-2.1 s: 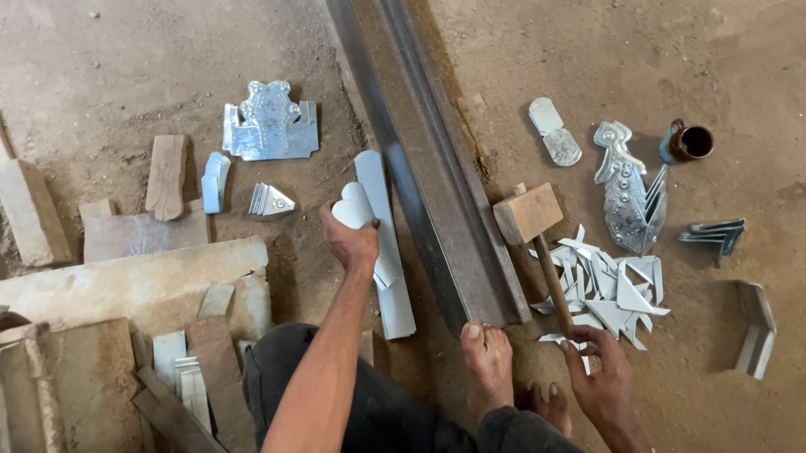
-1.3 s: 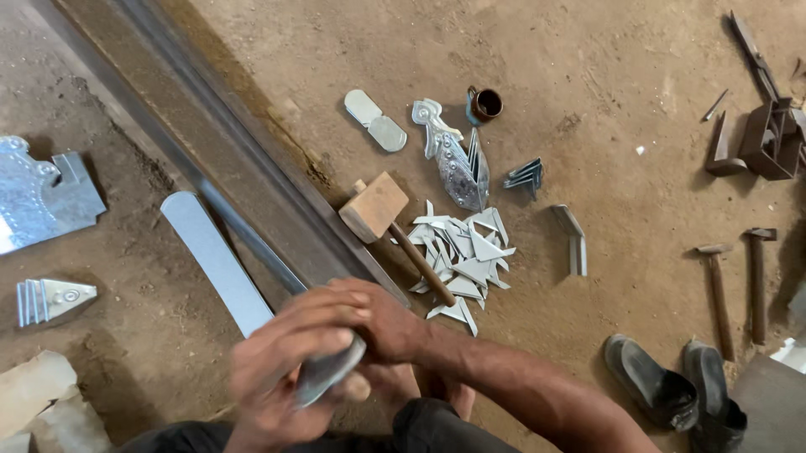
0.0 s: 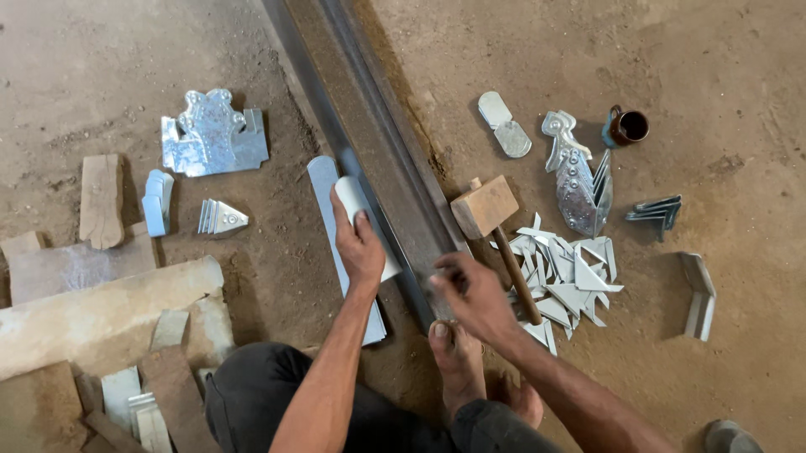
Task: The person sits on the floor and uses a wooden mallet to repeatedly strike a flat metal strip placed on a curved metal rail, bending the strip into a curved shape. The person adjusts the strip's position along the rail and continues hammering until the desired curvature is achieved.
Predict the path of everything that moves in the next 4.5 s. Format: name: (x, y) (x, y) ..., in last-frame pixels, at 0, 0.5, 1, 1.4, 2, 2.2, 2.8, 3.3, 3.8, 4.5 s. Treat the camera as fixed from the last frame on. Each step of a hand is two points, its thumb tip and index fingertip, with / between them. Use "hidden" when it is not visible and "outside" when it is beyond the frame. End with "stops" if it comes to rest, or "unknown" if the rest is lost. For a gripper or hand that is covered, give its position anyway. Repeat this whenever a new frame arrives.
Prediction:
wooden mallet: (489, 216) (489, 216) (489, 216) (489, 216) (506, 206) (659, 275) (510, 276) (524, 261) (685, 437) (532, 294)
short stacked metal strips with a rounded end: (369, 229) (387, 228) (386, 236) (331, 235) (330, 250) (337, 248) (362, 244) (371, 240) (375, 236) (404, 294)
left hand: (354, 214)/(325, 188) (378, 216)/(349, 188) (394, 267)/(370, 229) (344, 273)/(339, 223) (339, 288)/(338, 237) (350, 284)/(344, 234) (369, 273)/(349, 239) (383, 272)/(359, 231) (385, 273)/(361, 234) (408, 307)/(380, 273)
right hand: (441, 278)/(444, 263) (411, 263)/(416, 254) (411, 268)/(416, 266) (505, 274)/(522, 254) (533, 288)/(523, 293) (619, 261)/(564, 274) (520, 350)/(518, 348) (552, 345)/(541, 347) (596, 394)/(571, 379) (520, 326)/(520, 329)

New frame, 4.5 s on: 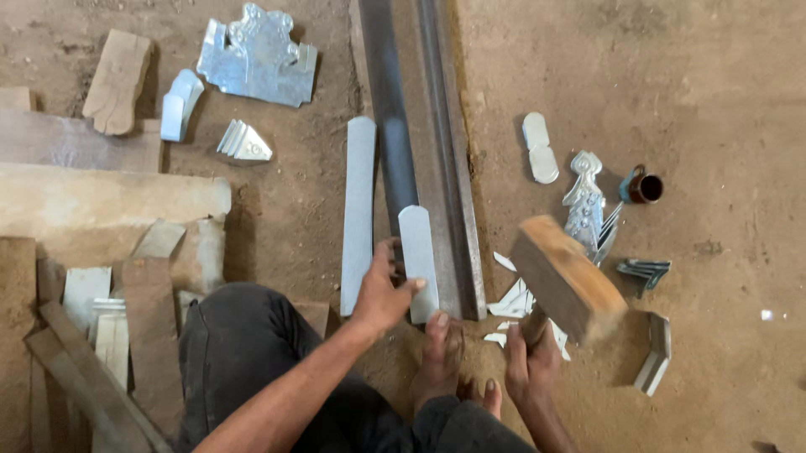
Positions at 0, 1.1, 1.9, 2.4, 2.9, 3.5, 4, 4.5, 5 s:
wooden mallet: (562, 287) (570, 207) (549, 331) (718, 349) (733, 308) (574, 218) (551, 203) (573, 315) (689, 286)
short stacked metal strips with a rounded end: (419, 264) (417, 268) (417, 267) (418, 268) (418, 266) (417, 265) (411, 225) stops
left hand: (421, 277)/(401, 238) (409, 230)/(403, 222) (407, 232)/(407, 227) (410, 226)/(408, 222) (410, 228)/(403, 221) (419, 275)/(415, 261) (410, 245)/(406, 233) stops
right hand: (517, 322)/(514, 326) (530, 299)/(522, 302) (526, 342)/(518, 354) (610, 347)/(569, 345) (577, 308)/(552, 315) (549, 286)/(524, 314) (526, 289)/(512, 312) (532, 329)/(520, 353) (575, 360)/(556, 359)

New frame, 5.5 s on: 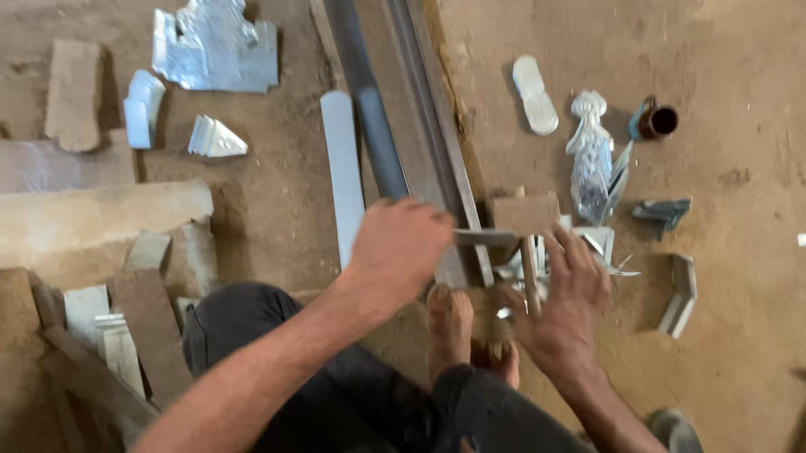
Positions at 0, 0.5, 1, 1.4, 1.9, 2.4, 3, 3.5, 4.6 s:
wooden mallet: (526, 224) (526, 224) (521, 230) (492, 237) (568, 211) (563, 249) (459, 183) (602, 155) (743, 371)
short stacked metal strips with a rounded end: (463, 237) (461, 250) (381, 193) (392, 189) (394, 189) (409, 242) stops
left hand: (425, 258)/(433, 234) (426, 258)/(437, 232) (385, 218)/(374, 196) (398, 217)/(391, 194) (402, 219)/(391, 194) (418, 270)/(407, 244) (400, 203)/(400, 202) stops
right hand: (515, 292)/(540, 252) (441, 248)/(440, 235) (522, 307)/(537, 299) (517, 328)/(513, 331) (546, 296)/(528, 293) (480, 253)/(471, 252) (495, 260)/(483, 276) (555, 267)/(546, 268) (551, 318)/(547, 323)

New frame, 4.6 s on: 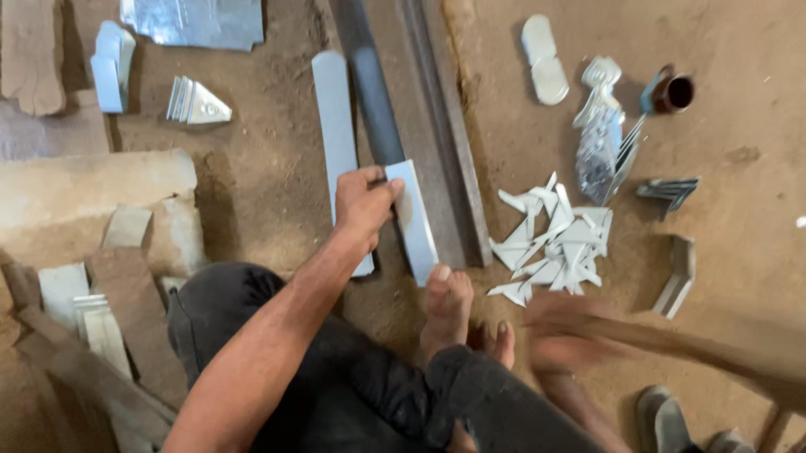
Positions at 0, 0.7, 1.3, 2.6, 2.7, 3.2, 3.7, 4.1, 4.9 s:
wooden mallet: (743, 365) (543, 149) (610, 149) (488, 227) (670, 176) (471, 128) (505, 231) (505, 231) (516, 222)
short stacked metal strips with a rounded end: (412, 223) (411, 223) (404, 207) (399, 180) (400, 180) (398, 180) (541, 216) (447, 193) (399, 125)
left hand: (400, 182)/(404, 180) (399, 181)/(397, 180) (409, 222)/(403, 204) (404, 198)/(400, 187) (401, 197)/(398, 188) (403, 196)/(402, 189) (489, 282)/(505, 274) (430, 190)/(446, 173) (392, 118)/(380, 103)
right hand: (549, 301)/(544, 305) (534, 265)/(526, 276) (577, 266)/(548, 283) (526, 298)/(524, 311) (549, 291)/(538, 304) (496, 229)/(494, 252) (491, 278)/(475, 263) (426, 209)/(426, 183) (520, 307)/(518, 313)

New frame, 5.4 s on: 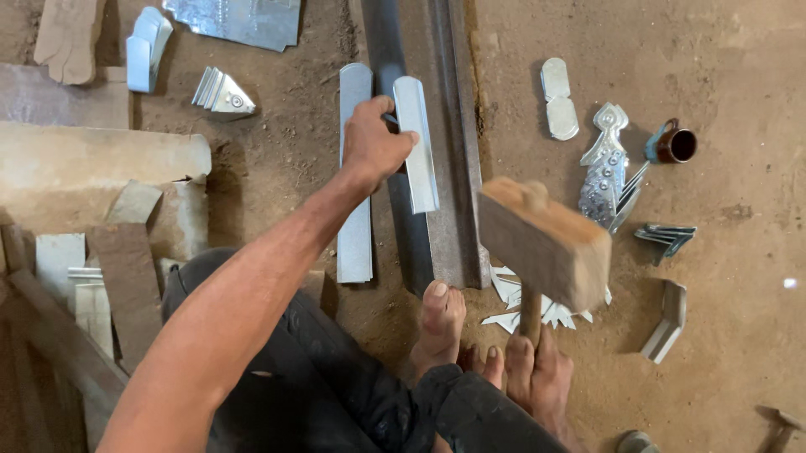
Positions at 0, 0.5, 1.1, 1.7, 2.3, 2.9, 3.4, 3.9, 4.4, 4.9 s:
wooden mallet: (542, 254) (522, 216) (461, 160) (518, 238) (780, 400) (681, 385) (547, 251) (466, 228) (530, 277) (529, 275)
short stacked metal strips with a rounded end: (416, 145) (426, 224) (429, 221) (428, 215) (430, 215) (427, 212) (427, 208) (419, 179) (430, 195) (427, 202)
left hand: (412, 140)/(403, 122) (423, 212)/(415, 199) (425, 211)/(415, 198) (431, 174)/(418, 165) (422, 159)/(412, 159) (420, 156)/(410, 156) (423, 172)/(405, 158) (422, 168)/(408, 162) (437, 195)/(422, 189) (433, 188)/(431, 168)
right hand: (517, 333)/(516, 333) (524, 323)/(512, 325) (508, 267)/(507, 267) (527, 321)/(523, 326) (520, 308)/(518, 310) (539, 341)/(526, 325) (516, 325)/(524, 329) (494, 318)/(501, 310) (512, 316)/(537, 299) (442, 268)/(431, 263)

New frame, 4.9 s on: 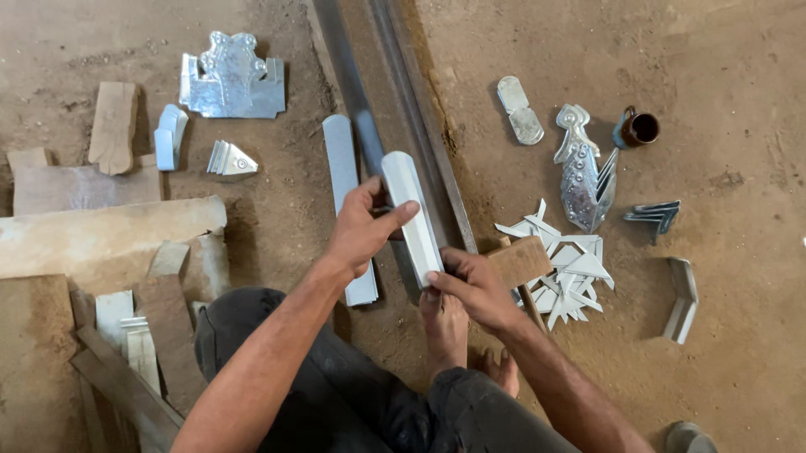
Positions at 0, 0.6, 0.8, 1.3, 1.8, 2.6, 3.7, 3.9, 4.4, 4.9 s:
wooden mallet: (518, 269) (515, 271) (515, 266) (462, 214) (452, 199) (441, 141) (530, 271) (530, 271) (532, 278) (482, 209)
short stacked metal strips with a rounded end: (412, 219) (387, 203) (385, 201) (380, 198) (381, 198) (385, 198) (426, 238) (431, 212) (363, 238) (375, 232)
left hand: (412, 205)/(409, 188) (388, 207)/(382, 190) (383, 208)/(353, 148) (380, 202)/(366, 148) (382, 201)/(367, 147) (382, 202)/(370, 150) (428, 231)/(435, 221) (433, 208)/(439, 195) (364, 238)/(367, 245) (387, 230)/(404, 209)
right hand: (436, 276)/(428, 273) (515, 331)/(539, 311) (530, 334)/(539, 322) (479, 284)/(464, 295) (470, 271)/(462, 282) (456, 215)/(451, 242) (419, 237)/(414, 221) (412, 232)/(409, 226) (529, 324)/(548, 313) (516, 292)/(508, 287)

